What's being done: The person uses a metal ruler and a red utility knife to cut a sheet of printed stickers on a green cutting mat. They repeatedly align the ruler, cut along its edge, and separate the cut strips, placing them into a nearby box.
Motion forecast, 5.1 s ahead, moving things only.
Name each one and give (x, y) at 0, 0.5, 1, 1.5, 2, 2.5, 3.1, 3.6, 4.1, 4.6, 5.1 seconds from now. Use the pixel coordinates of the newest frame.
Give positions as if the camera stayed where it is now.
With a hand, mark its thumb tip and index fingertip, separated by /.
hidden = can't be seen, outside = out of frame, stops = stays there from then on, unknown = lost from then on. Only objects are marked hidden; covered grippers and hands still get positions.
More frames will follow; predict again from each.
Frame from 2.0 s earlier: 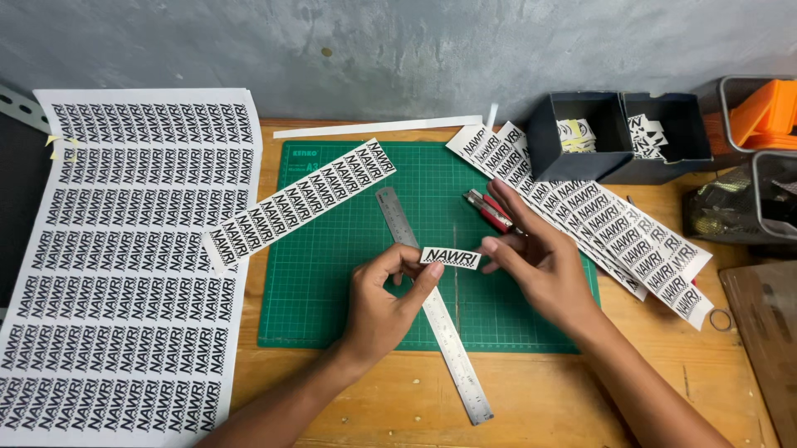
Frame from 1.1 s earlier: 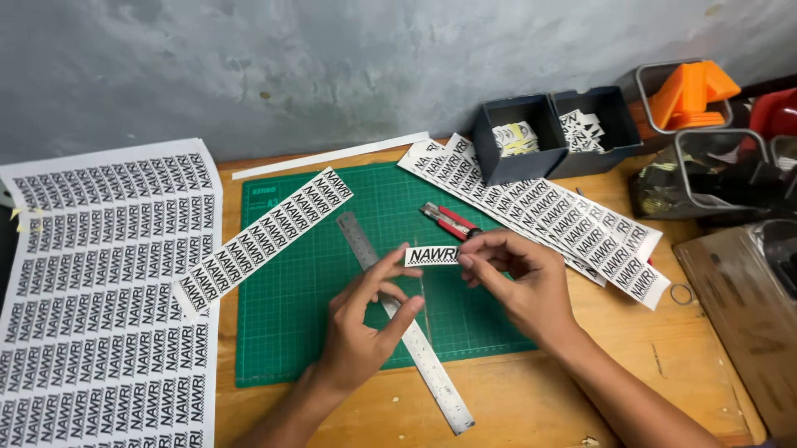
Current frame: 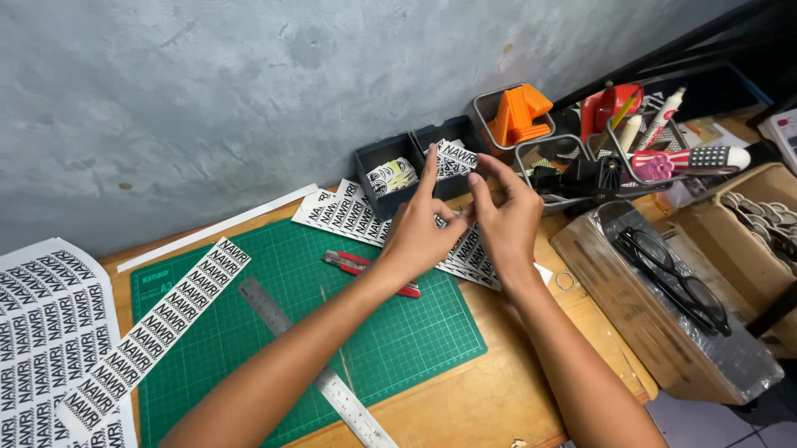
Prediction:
metal ruler: (318, 372) (318, 372) (326, 385) (344, 344) (364, 310) (344, 317) (320, 337) (322, 333) (320, 332) (309, 330) (313, 329)
red utility knife: (371, 273) (371, 273) (371, 273) (371, 273) (371, 273) (371, 273) (364, 267) (335, 277) (341, 282) (340, 308) (336, 298)
strip of NAWRI stickers: (159, 333) (159, 333) (159, 333) (183, 346) (232, 376) (229, 379) (229, 378) (231, 377) (229, 377) (211, 366) (214, 366)
single NAWRI sticker: (457, 156) (437, 160) hidden hidden hidden hidden hidden hidden hidden hidden hidden
left hand: (461, 218)/(431, 148) (425, 268)/(416, 196) (272, 318)/(258, 294) (275, 340)/(238, 314) (283, 351)/(277, 332) (284, 348)/(282, 337) (318, 349)/(278, 311) (323, 351)/(279, 304) (324, 361)/(278, 304) (307, 363)/(263, 301) (321, 360)/(271, 297)
right hand: (477, 178)/(480, 158) (436, 206)/(429, 189) (309, 400)/(298, 367) (330, 380)/(313, 354) (375, 332)/(338, 290) (330, 331)/(309, 292) (371, 285)/(367, 251) (333, 295)/(328, 259) (337, 298)/(332, 267) (337, 323)/(332, 297) (329, 315)/(323, 289)

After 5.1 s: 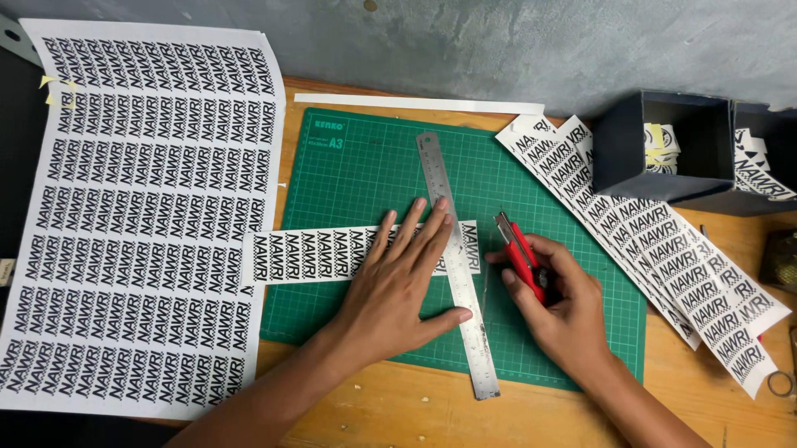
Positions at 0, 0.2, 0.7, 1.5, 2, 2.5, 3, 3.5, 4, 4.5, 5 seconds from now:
left hand: (472, 312)/(454, 218) (493, 325)/(452, 215) (467, 304)/(450, 203) (470, 313)/(463, 218) (470, 314)/(462, 221) (470, 313)/(460, 219) (470, 316)/(461, 231) (469, 315)/(461, 229) (469, 315)/(459, 241) stops

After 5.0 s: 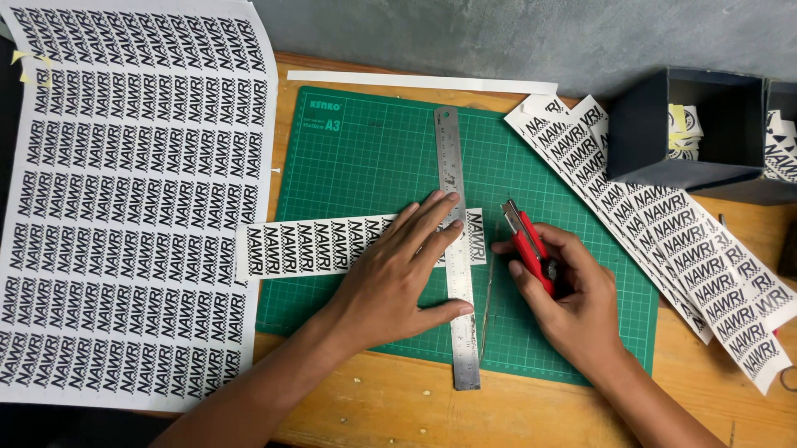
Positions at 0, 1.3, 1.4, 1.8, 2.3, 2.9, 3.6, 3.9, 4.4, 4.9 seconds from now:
red utility knife: (529, 248) (528, 247) (528, 247) (528, 248) (529, 247) (530, 247) (530, 247) (529, 242) (523, 248) (495, 256)
left hand: (475, 307)/(463, 226) (476, 306)/(464, 228) (476, 304)/(465, 227) (476, 306)/(464, 227) (477, 305)/(464, 226) (474, 307)/(460, 234) (469, 296)/(457, 253) stops
right hand: (513, 266)/(522, 231) (512, 267)/(521, 232) (512, 267)/(521, 232) (512, 266)/(521, 231) (513, 266)/(521, 231) (513, 266)/(522, 232) (512, 265)/(523, 231) (510, 267)/(523, 225) (512, 269)/(521, 213) (491, 269)/(491, 218)

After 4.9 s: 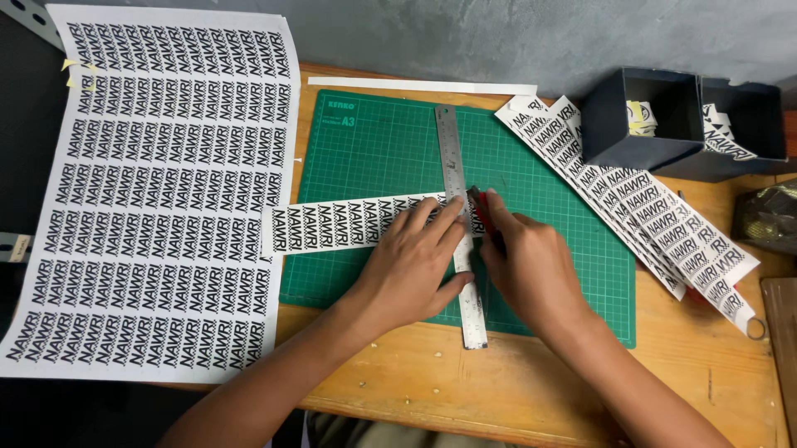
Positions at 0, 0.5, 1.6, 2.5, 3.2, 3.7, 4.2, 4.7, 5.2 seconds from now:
red utility knife: (493, 230) (489, 228) (488, 252) (510, 228) (520, 227) (532, 191) stops
right hand: (490, 242)/(488, 197) (488, 241)/(485, 193) (500, 280)/(486, 229) (504, 245)/(502, 195) (508, 245)/(506, 198) (499, 213)/(497, 167) (488, 221)/(490, 175) (490, 220)/(506, 165) (496, 223)/(515, 164)

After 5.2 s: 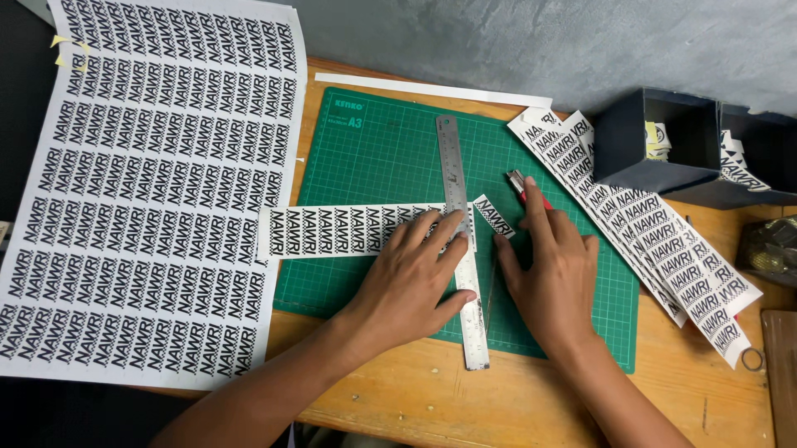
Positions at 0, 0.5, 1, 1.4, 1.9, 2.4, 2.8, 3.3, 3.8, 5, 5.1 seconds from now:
single NAWRI sticker: (494, 217) (502, 214) (487, 243) (490, 237) (498, 239) (500, 239) (497, 240) (504, 240) (653, 168) hidden hidden
left hand: (468, 295)/(461, 242) (467, 295)/(461, 241) (466, 240)/(463, 251) (461, 233)/(463, 251) (485, 263)/(462, 264) (459, 236)/(471, 252) (489, 261)/(475, 269) (475, 252)/(465, 263) (597, 272)/(575, 279) (459, 262)/(473, 210) (470, 273)/(466, 210)
right hand: (501, 238)/(526, 180) (515, 232)/(534, 181) (506, 261)/(516, 200) (502, 255)/(510, 228) (519, 246)/(527, 231) (521, 248)/(527, 233) (519, 249)/(525, 233) (538, 258)/(542, 236) (675, 197)/(703, 183) (543, 236)/(561, 202) (539, 236)/(557, 203)

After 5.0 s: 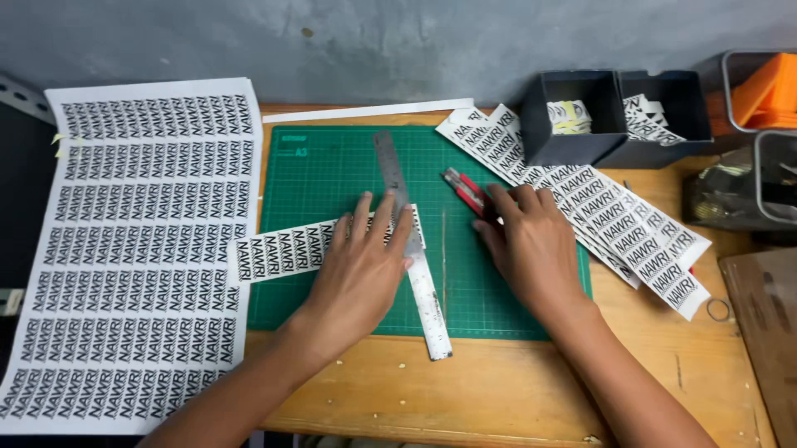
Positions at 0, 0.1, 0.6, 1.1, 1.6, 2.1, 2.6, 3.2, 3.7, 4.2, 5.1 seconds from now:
metal ruler: (411, 244) (409, 245) (411, 244) (413, 247) (414, 238) (413, 231) (414, 225) (414, 223) (415, 228) stops
red utility knife: (482, 208) (481, 207) (491, 193) (472, 205) (463, 211) (466, 211) (466, 210) (458, 214) (457, 216) (464, 208) (456, 216)
strip of NAWRI stickers: (326, 244) (324, 244) (333, 248) (342, 249) stops
left hand: (401, 262)/(405, 212) (412, 269)/(399, 214) (439, 287)/(399, 214) (442, 295)/(409, 217) (433, 284)/(415, 213) (438, 289)/(417, 214) (438, 286)/(415, 209) (434, 289)/(417, 208) (439, 296)/(416, 212) (432, 280)/(415, 211) (435, 285)/(413, 213)
right hand: (483, 225)/(491, 191) (480, 226)/(489, 193) (487, 207)/(494, 189) (475, 219)/(473, 198) (467, 223)/(469, 200) (467, 221)/(468, 197) (466, 221)/(466, 194) (439, 229)/(457, 198) (439, 229)/(456, 196) (454, 217)/(465, 190) (438, 231)/(455, 196)

